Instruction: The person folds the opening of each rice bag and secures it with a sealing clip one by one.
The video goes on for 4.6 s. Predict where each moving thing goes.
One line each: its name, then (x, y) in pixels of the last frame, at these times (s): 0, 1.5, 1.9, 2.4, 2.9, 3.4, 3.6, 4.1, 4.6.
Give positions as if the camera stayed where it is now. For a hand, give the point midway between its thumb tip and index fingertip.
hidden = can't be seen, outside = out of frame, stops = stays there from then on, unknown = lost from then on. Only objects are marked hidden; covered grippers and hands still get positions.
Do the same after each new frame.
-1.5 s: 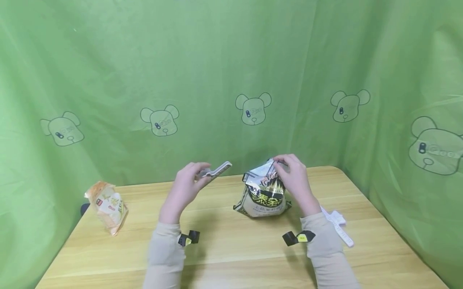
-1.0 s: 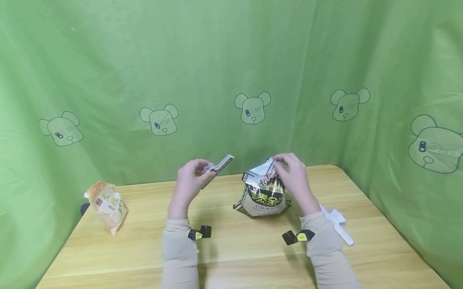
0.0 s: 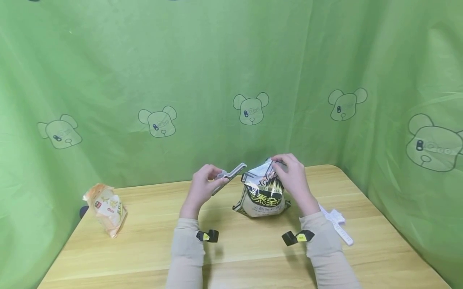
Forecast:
grey sealing clip: (229, 177) (239, 179) (244, 179) (249, 177) (248, 178) (248, 177) (249, 178) (253, 174) (255, 173)
left hand: (237, 177) (247, 180) (251, 179) (255, 178) (255, 178) (255, 178) (256, 177) (260, 177) (261, 175)

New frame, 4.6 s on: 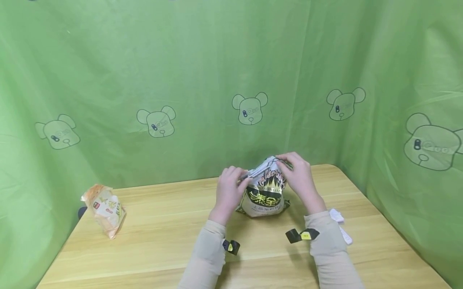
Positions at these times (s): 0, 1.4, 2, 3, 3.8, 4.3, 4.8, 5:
grey sealing clip: (254, 173) (251, 175) (253, 173) (258, 170) (260, 169) stops

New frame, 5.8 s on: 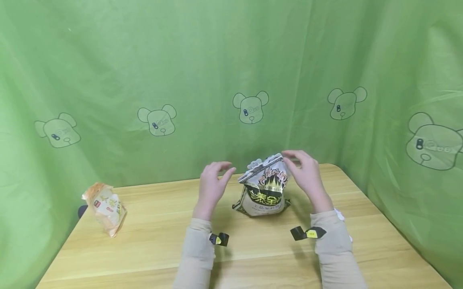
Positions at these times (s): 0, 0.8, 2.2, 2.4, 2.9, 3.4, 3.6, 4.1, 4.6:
left hand: (244, 166) (207, 160) (127, 181) (118, 188) (107, 200) (106, 204) (107, 204) (108, 203) (114, 201)
right hand: (295, 154) (284, 152) (232, 186) (231, 187) (225, 194) (218, 197) (214, 197) (203, 195) (194, 197)

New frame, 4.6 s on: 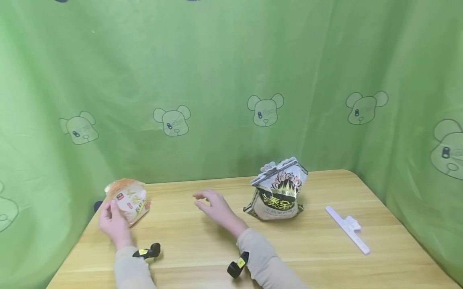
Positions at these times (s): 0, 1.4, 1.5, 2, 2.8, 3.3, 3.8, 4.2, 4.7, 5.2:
small orange and white rice bag: (129, 201) (155, 200) (157, 200) (163, 200) (172, 199) (180, 199) (188, 200) (195, 200) (204, 200) (214, 201)
left hand: (128, 198) (152, 193) (154, 193) (160, 193) (171, 193) (179, 193) (187, 194) (195, 194) (204, 194) (213, 195)
right hand: (206, 197) (193, 200) (193, 201) (192, 202) (200, 203) (209, 205) (217, 206) (224, 207) (233, 210) (240, 215)

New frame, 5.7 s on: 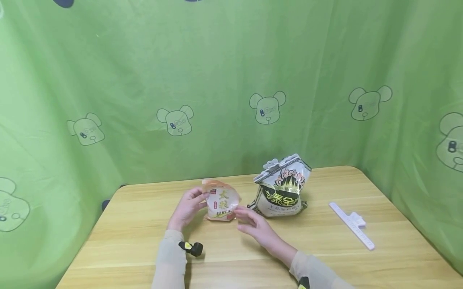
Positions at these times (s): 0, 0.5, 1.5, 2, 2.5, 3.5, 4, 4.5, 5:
left hand: (220, 194) (220, 188) (219, 168) (232, 175) (236, 181) (238, 178) (235, 177) (234, 180) (233, 182)
right hand: (247, 217) (251, 211) (247, 183) (245, 187) (244, 189) (245, 191) (244, 193) stops

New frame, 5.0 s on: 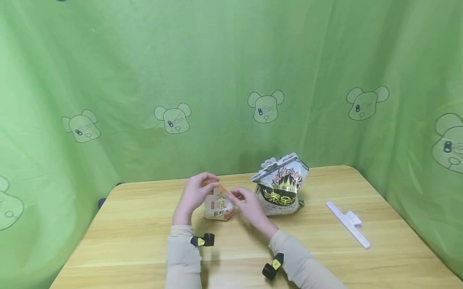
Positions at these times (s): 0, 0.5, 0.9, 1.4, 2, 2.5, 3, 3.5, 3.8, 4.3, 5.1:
right hand: (240, 193) (234, 189) (232, 187) (236, 189) (242, 194) (244, 197) (245, 198) (242, 195) (242, 194) (244, 188) (276, 176)

